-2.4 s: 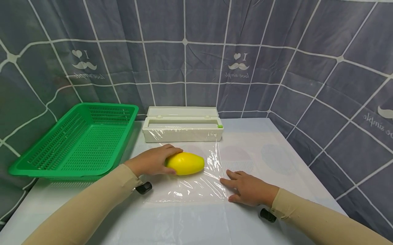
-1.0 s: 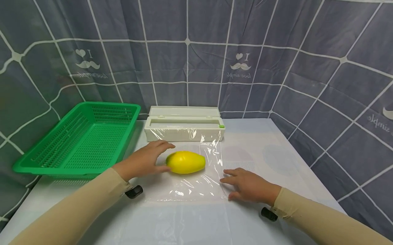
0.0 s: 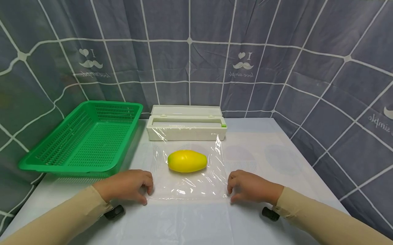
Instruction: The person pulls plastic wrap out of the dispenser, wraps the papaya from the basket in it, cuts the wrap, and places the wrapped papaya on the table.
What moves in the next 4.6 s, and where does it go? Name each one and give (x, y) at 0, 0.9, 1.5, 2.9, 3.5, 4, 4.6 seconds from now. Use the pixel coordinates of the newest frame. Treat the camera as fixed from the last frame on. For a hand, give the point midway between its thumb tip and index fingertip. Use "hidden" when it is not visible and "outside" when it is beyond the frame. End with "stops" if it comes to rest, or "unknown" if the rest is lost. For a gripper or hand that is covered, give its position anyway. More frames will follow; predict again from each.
clear plastic wrap sheet: (188, 172) (188, 172) (188, 170) (190, 158) (190, 155) stops
left hand: (145, 201) (144, 198) (144, 193) (149, 165) (151, 155) (151, 153) (154, 153)
right hand: (229, 200) (230, 200) (231, 193) (234, 165) (230, 154) (227, 153) (225, 155)

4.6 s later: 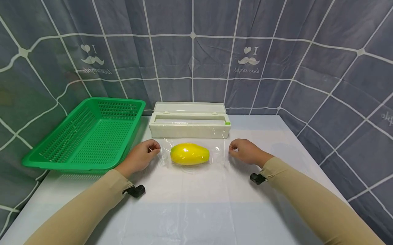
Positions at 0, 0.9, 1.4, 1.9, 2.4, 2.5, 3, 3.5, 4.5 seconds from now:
left hand: (157, 151) (158, 151) (156, 150) (183, 160) (181, 155) (181, 154) (180, 152) (181, 150) (180, 148)
right hand: (229, 154) (228, 144) (204, 162) (203, 159) (201, 155) (199, 156) (199, 155) (198, 153) (198, 151)

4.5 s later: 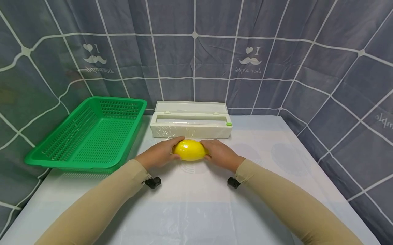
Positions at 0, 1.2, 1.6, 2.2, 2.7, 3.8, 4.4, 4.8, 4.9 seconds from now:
yellow papaya: (190, 150) (191, 145) (190, 142) (188, 140) (189, 138) (190, 135) (190, 137) stops
clear plastic wrap sheet: (191, 146) (191, 142) (190, 140) (189, 138) stops
left hand: (181, 148) (182, 145) (181, 140) stops
right hand: (199, 151) (200, 143) (195, 144) (195, 140) (196, 139) (199, 137) (200, 138) stops

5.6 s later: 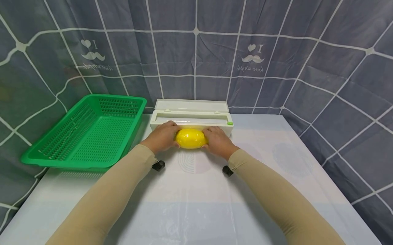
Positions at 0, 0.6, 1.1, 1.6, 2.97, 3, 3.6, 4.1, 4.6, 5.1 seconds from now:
left hand: (179, 138) (178, 139) (180, 137) (179, 137) (177, 136) (177, 136) (178, 136) (177, 135) (176, 132) (173, 124)
right hand: (200, 140) (200, 140) (199, 140) (200, 139) (200, 139) (200, 139) (200, 139) (200, 138) (201, 138) (206, 130)

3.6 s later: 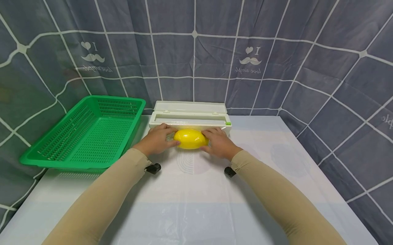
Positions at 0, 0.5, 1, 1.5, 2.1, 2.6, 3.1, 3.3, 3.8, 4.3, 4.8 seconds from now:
left hand: (177, 137) (176, 136) (175, 132) (172, 125) (171, 121) unknown
right hand: (199, 140) (198, 139) (200, 139) (205, 131) (220, 124) (226, 124) stops

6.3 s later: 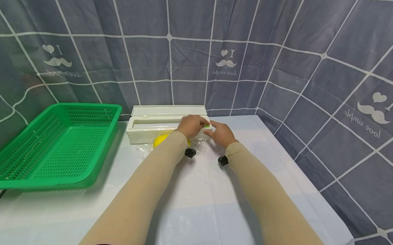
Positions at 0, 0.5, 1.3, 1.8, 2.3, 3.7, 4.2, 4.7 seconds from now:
green slide cutter: (206, 125) (206, 126) (204, 126) (195, 126) (180, 126) (154, 127) (139, 127) (130, 128)
left hand: (205, 125) (204, 124) (202, 125) (193, 125) (178, 126) (151, 127) (136, 127) (127, 127)

